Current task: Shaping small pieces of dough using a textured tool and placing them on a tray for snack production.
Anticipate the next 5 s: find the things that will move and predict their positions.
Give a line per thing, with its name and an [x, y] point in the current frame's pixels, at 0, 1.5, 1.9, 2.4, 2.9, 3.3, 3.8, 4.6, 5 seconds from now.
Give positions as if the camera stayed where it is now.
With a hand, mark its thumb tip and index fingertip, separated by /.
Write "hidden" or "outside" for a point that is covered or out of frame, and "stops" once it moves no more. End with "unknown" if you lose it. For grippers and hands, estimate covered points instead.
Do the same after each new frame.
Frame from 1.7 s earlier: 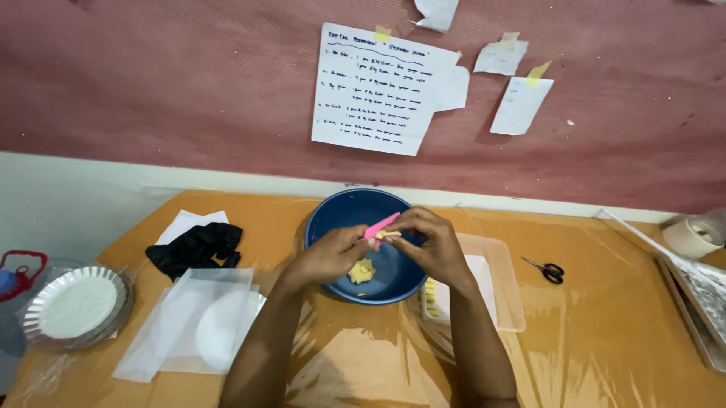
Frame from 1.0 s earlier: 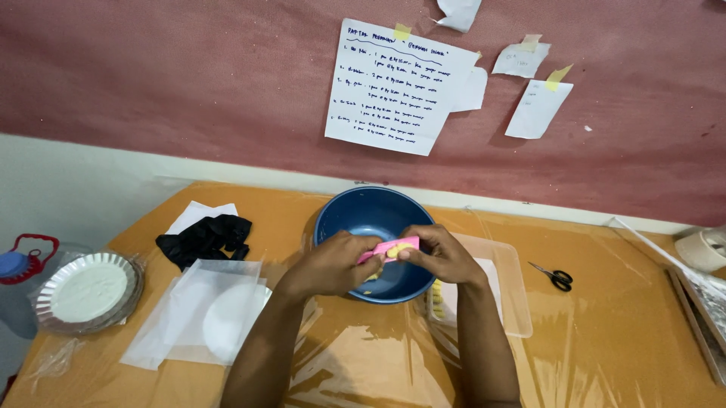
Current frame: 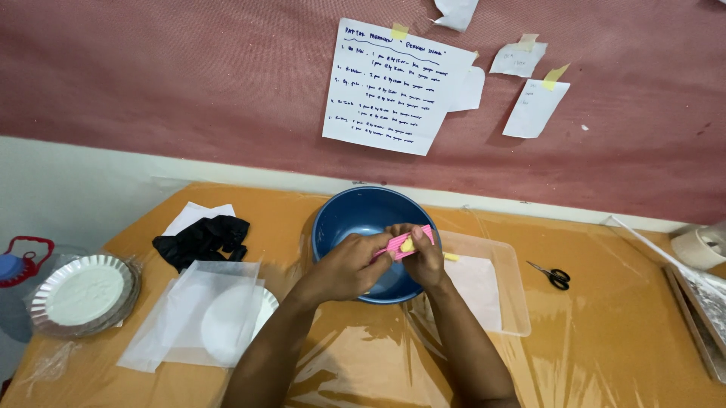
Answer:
pink ridged dough paddle: [406, 243] [410, 241] [415, 237] [415, 234] [414, 232] stops
small yellow dough piece: [407, 244] [408, 244] [413, 238] [415, 235] [415, 231] stops
right hand: [414, 223]/[396, 251] [414, 225]/[402, 253] [421, 221]/[411, 243] [416, 224]/[409, 248] [416, 220]/[401, 247] [410, 217]/[403, 245] [412, 220]/[402, 250] [398, 233]/[392, 246] [405, 230]/[399, 249]

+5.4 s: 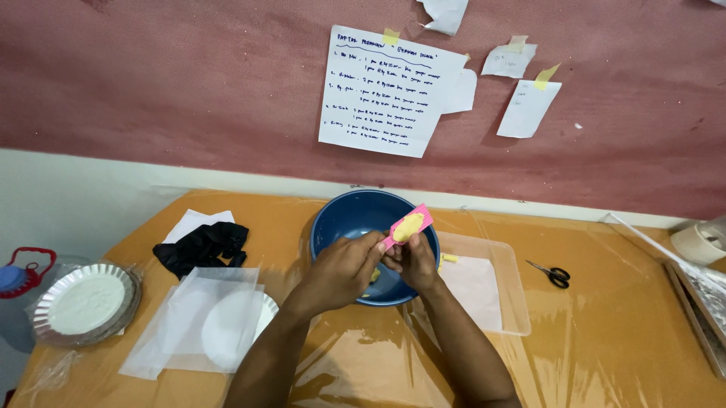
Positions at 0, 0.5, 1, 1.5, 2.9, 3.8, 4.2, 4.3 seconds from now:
right hand: [414, 233]/[395, 252] [401, 232]/[396, 251] [398, 228]/[401, 246] [411, 224]/[402, 243] [415, 222]/[404, 237] [415, 219]/[412, 229] [414, 215]/[405, 214] [412, 211]/[402, 211]

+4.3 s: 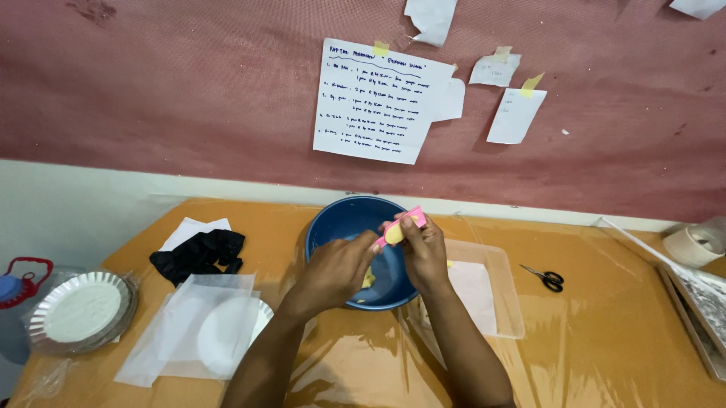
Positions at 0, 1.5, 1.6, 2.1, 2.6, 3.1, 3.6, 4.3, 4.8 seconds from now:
pink ridged dough paddle: [402, 227] [394, 223] [394, 221] [402, 225] [406, 228] [391, 199] [397, 210] [366, 232] [364, 232]
small yellow dough piece: [397, 232] [393, 224] [393, 224] [402, 225] [408, 228] [389, 200] [397, 210] [367, 235] [366, 236]
left hand: [372, 248]/[376, 254] [363, 243]/[372, 253] [364, 242]/[372, 251] [374, 247]/[380, 256] [379, 253]/[380, 264] [380, 238]/[385, 233] [380, 243]/[365, 214] [384, 244]/[372, 240] [380, 243]/[370, 219]
right hand: [404, 215]/[394, 216] [400, 225]/[395, 208] [400, 222]/[395, 207] [398, 234]/[388, 230] [396, 235]/[389, 254] [390, 232]/[386, 226] [394, 234]/[392, 228] [374, 260]/[371, 260] [374, 259]/[372, 258]

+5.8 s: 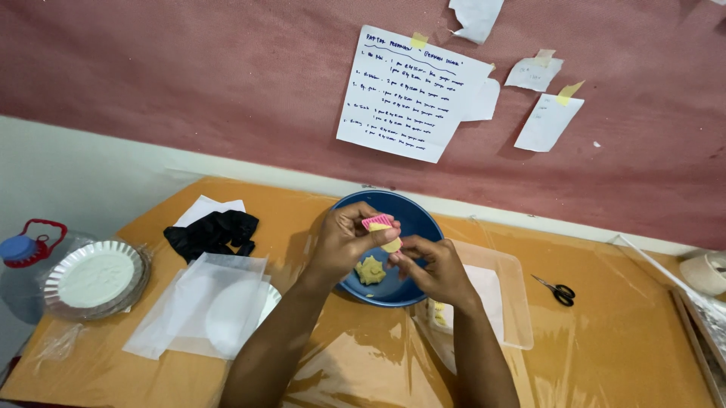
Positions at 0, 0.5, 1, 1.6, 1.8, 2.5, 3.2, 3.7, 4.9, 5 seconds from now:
pink ridged dough paddle: [383, 231] [384, 229] [384, 227] [385, 229] [384, 230] [384, 229] [383, 231] [382, 236] [381, 214] [381, 213]
small yellow dough piece: [386, 236] [388, 234] [386, 232] [386, 231] [385, 234] [386, 233] [386, 233] [384, 240] [381, 213] [382, 212]
left hand: [399, 234]/[391, 221] [397, 228]/[388, 211] [398, 237]/[388, 203] [390, 234]/[385, 208] [373, 212]/[380, 204] [383, 217]/[383, 203] [390, 236]/[389, 212] [388, 230]/[386, 221] [379, 215]/[383, 211] [385, 219]/[388, 212]
right hand: [392, 257]/[387, 254] [394, 255]/[388, 249] [392, 256]/[388, 253] [394, 257]/[390, 253] [393, 255]/[389, 252] [392, 256]/[387, 252] [394, 256]/[388, 253] [390, 260]/[383, 257] [403, 247]/[397, 255] [402, 246]/[396, 256]

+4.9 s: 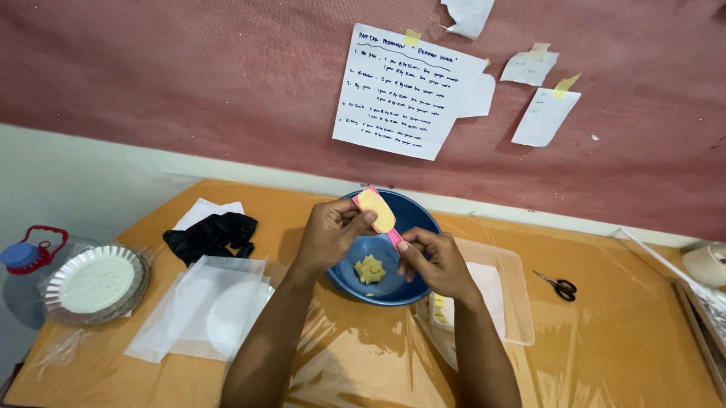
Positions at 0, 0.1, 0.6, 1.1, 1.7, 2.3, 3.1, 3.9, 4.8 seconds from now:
pink ridged dough paddle: [377, 212] [377, 212] [376, 210] [374, 207] [367, 210] [366, 211] [389, 187] [387, 246] [373, 235]
small yellow dough piece: [377, 211] [377, 211] [377, 210] [375, 206] [368, 207] [366, 209] [390, 183] [395, 246] [394, 232]
left hand: [374, 213]/[379, 209] [381, 217]/[384, 210] [385, 224]/[383, 213] [399, 243]/[381, 185] [390, 223]/[348, 161] [391, 228]/[322, 149] [393, 218]/[395, 219] [363, 257]/[362, 260] [351, 245]/[347, 253]
right hand: [400, 245]/[394, 253] [399, 244]/[393, 254] [398, 246]/[393, 255] [396, 242]/[390, 249] [395, 245]/[388, 250] [394, 245]/[386, 250] [392, 228]/[386, 232] [372, 257]/[396, 202] [396, 234]/[397, 230]

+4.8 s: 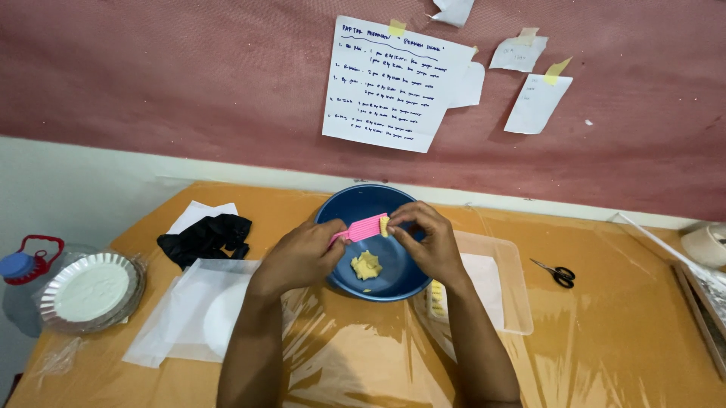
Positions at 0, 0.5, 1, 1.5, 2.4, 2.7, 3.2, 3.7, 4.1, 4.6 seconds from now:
pink ridged dough paddle: [365, 229] [365, 229] [369, 203] [337, 224] [327, 226] [314, 221] [300, 216] [315, 225] stops
small yellow dough piece: [385, 226] [387, 222] [483, 182] [461, 256] [452, 259] stops
blue plastic bowl: [375, 241] [375, 241] [375, 241] [375, 241] [375, 241] [373, 244] [351, 273] [351, 298] [352, 295] [350, 291]
large yellow dough lump: [365, 265] [365, 265] [365, 265] [365, 265] [365, 265] [365, 265] [365, 265] [365, 265] [341, 298] [341, 296]
left hand: [343, 240]/[339, 249] [340, 239]/[339, 249] [350, 225]/[353, 224] [326, 248]/[331, 248] [321, 252]/[323, 250] [309, 246]/[314, 245] [291, 241]/[301, 241] [302, 250]/[313, 251] stops
right hand: [388, 227]/[389, 223] [380, 226]/[392, 218] [488, 180]/[494, 174] [459, 261]/[457, 253] [461, 242]/[457, 232] [432, 238]/[434, 214] [415, 325]/[411, 295] [335, 340]/[333, 337] [342, 304]/[331, 289] [324, 293]/[332, 290]

